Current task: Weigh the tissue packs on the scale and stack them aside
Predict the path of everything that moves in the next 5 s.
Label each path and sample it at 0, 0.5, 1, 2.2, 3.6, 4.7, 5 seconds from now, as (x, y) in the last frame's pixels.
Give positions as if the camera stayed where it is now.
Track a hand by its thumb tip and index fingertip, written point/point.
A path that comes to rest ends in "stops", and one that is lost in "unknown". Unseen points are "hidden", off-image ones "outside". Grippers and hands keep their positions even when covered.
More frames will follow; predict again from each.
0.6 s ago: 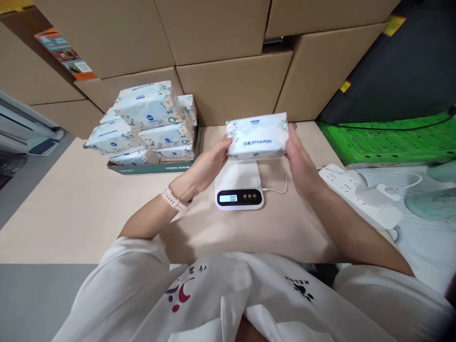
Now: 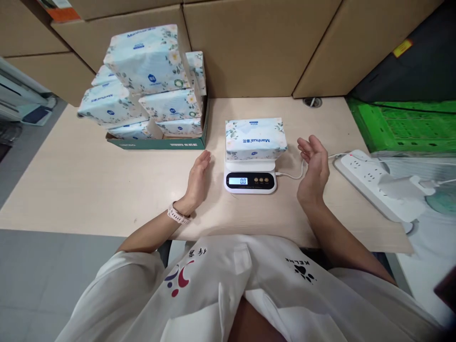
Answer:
floral Manhua tissue pack: (255, 139) (255, 139) (255, 139) (255, 139) (85, 74) stops
floral Manhua tissue pack: (148, 59) (148, 59) (148, 59) (148, 59) (148, 59) (252, 140) (250, 142)
left hand: (208, 161)/(209, 151) (203, 159)/(208, 155) (205, 160)/(209, 157) (218, 150)/(218, 139) (30, 65)/(37, 64) (231, 177)/(229, 145) (213, 163)/(210, 141)
right hand: (316, 155)/(306, 138) (309, 153)/(300, 143) (294, 156)/(298, 145) (299, 150)/(286, 137) (159, 98)/(142, 76) unknown

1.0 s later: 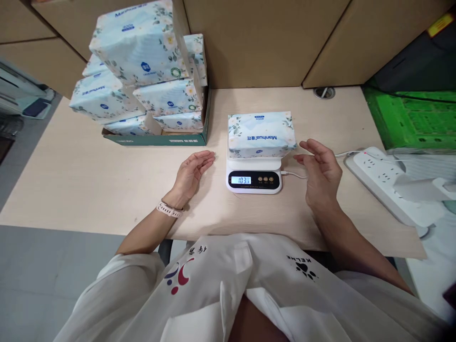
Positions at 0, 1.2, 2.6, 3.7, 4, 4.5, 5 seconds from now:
floral Manhua tissue pack: (261, 135) (261, 135) (66, 60) stops
floral Manhua tissue pack: (141, 44) (141, 44) (141, 44) (256, 136) stops
left hand: (205, 157)/(209, 153) (219, 146)/(219, 133) (4, 50)/(13, 49) (233, 177)/(230, 141) (213, 161)/(210, 136) (200, 153)/(213, 151) (201, 152)/(212, 152)
right hand: (302, 154)/(306, 141) (309, 147)/(293, 131) (147, 89)/(128, 61) unknown

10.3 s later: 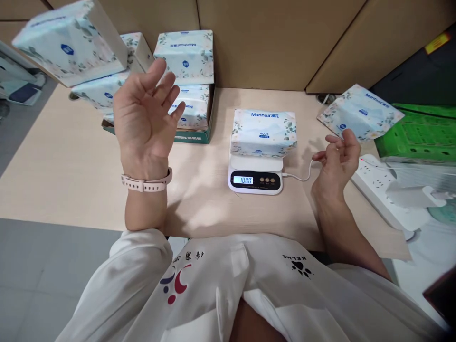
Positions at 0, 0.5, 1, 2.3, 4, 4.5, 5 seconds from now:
floral Manhua tissue pack: (71, 43) (71, 43) (71, 43) (71, 43) (71, 43) (66, 45) (160, 5)
floral Manhua tissue pack: (360, 114) (360, 114) (360, 114) (354, 115) (379, 110) stops
left hand: (158, 68)/(166, 67) (167, 76)/(177, 68) (172, 74)/(180, 69) (184, 75)/(187, 75) (29, 78)/(2, 64) unknown
right hand: (328, 146)/(343, 132) (323, 146)/(327, 136) (323, 146)/(322, 138) (337, 135)/(378, 100) (258, 106)/(256, 70) outside/(104, 21) (202, 16)/outside

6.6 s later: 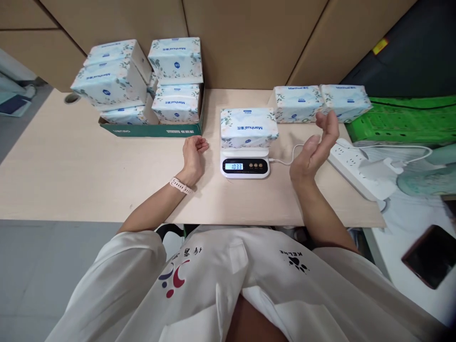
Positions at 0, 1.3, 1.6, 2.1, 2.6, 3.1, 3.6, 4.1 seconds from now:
floral Manhua tissue pack: (249, 127) (249, 127) (249, 127) (249, 127) (249, 127) (249, 127) (249, 127) (347, 72)
left hand: (198, 135)/(199, 139) (199, 138)/(200, 139) (201, 138)/(200, 140) (204, 142)/(202, 140) (207, 146)/(211, 143) (208, 146)/(211, 142) (217, 134)/(221, 131) (329, 78)/(326, 65)
right hand: (313, 137)/(339, 103) (304, 145)/(303, 122) (300, 144)/(281, 134) (299, 141)/(278, 136) (293, 140)/(273, 137) (293, 138)/(273, 139) (278, 145)/(272, 131) (376, 66)/(384, 46)

